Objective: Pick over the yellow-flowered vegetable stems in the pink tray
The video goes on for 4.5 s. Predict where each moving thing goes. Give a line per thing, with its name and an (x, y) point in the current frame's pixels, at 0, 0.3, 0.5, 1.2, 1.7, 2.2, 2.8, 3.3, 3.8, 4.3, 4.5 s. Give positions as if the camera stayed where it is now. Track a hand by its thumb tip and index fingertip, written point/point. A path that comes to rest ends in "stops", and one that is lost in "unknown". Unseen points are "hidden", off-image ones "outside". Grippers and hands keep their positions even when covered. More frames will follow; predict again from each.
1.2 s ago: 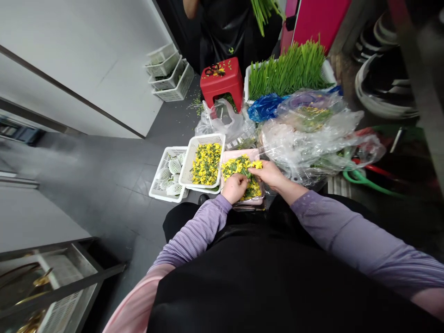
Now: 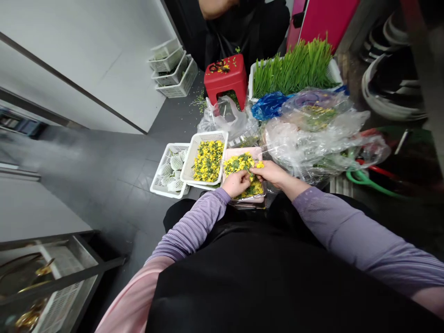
bunch of yellow-flowered stems: (258, 168) (256, 168) (261, 164) (258, 169) (259, 167) (263, 165) (251, 174) (254, 170) stops
left hand: (248, 182)/(249, 182) (245, 175)/(247, 179) (240, 175)/(239, 180) (248, 178)/(246, 178) (248, 176)/(248, 175) (245, 189)/(242, 188) (242, 174)/(239, 174) (240, 173)/(240, 168) (247, 176)/(246, 179) (242, 168)/(241, 171) (247, 166)/(247, 168)
right hand: (248, 172)/(253, 172) (247, 172)/(250, 170) (254, 166)/(253, 164) (248, 171)/(250, 170) (248, 169)/(252, 170) (254, 166)/(252, 164) (244, 180)/(242, 174) (245, 175)/(247, 173) stops

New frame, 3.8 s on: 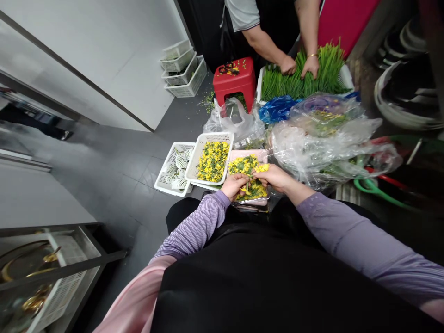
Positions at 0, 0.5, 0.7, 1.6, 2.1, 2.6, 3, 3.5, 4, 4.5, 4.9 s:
left hand: (253, 178)/(251, 181) (247, 170)/(247, 173) (253, 168)/(253, 169) (245, 182)/(244, 183) (243, 180)/(242, 183) (254, 184)/(252, 185) (249, 181)/(250, 182) (239, 186)/(237, 184) (248, 178)/(247, 174) (237, 189)/(236, 187) (240, 182)/(240, 183)
right hand: (251, 175)/(254, 174) (252, 173)/(254, 173) (251, 174)/(252, 174) (249, 176)/(252, 175) (256, 167)/(257, 168) (255, 176)/(257, 174) (249, 175)/(253, 176) (255, 171)/(256, 168) (247, 180)/(250, 177) (256, 168)/(256, 167) (249, 177)/(251, 174)

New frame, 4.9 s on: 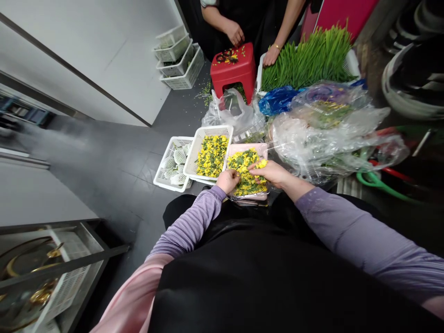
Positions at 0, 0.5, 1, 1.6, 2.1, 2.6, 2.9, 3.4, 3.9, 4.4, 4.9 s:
bunch of yellow-flowered stems: (259, 166) (262, 165) (261, 168) (260, 164) (266, 164) (252, 173) (261, 166) (262, 167) (266, 165) (263, 166) (260, 165)
left hand: (239, 177)/(239, 177) (248, 172)/(251, 172) (246, 167)/(249, 164) (250, 172)/(247, 175) (239, 178)/(237, 179) (246, 174)/(243, 176) (245, 166)/(246, 171) (249, 172)/(248, 172) (241, 173)/(240, 173) (238, 177)/(237, 178) (249, 165)/(247, 172)
right hand: (248, 172)/(250, 169) (249, 167)/(251, 166) (248, 171)/(249, 167) (249, 168)/(252, 165) (257, 161)/(257, 159) (246, 180)/(246, 174) (248, 170)/(251, 169) (249, 167)/(252, 166) (256, 163)/(257, 164) (251, 165)/(254, 165) (248, 169)/(249, 168)

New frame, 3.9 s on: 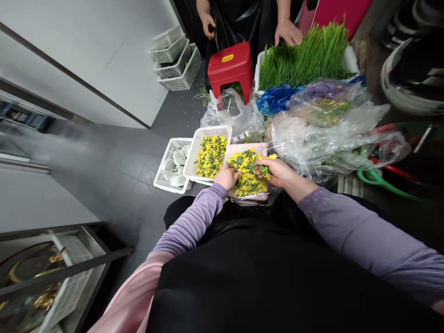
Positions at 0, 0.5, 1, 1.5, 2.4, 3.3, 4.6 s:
left hand: (241, 174)/(240, 174) (238, 178)/(237, 179) (249, 167)/(246, 173) (245, 176)/(245, 178) unknown
right hand: (255, 164)/(256, 165) (251, 167)/(254, 166) (247, 171)/(249, 169) (251, 166)/(253, 167) (251, 166)/(254, 166) (247, 175)/(249, 171) (249, 169)/(251, 165)

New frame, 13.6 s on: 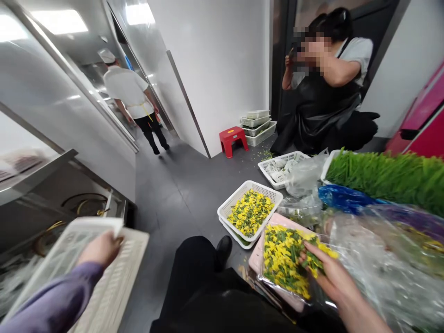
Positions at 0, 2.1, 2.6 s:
bunch of yellow-flowered stems: (316, 257) (332, 282) (308, 287)
large empty white plastic basket: (64, 261) (250, 151) (250, 151)
right hand: (302, 245)/(302, 245) (317, 271)/(319, 272) (296, 273)/(299, 278)

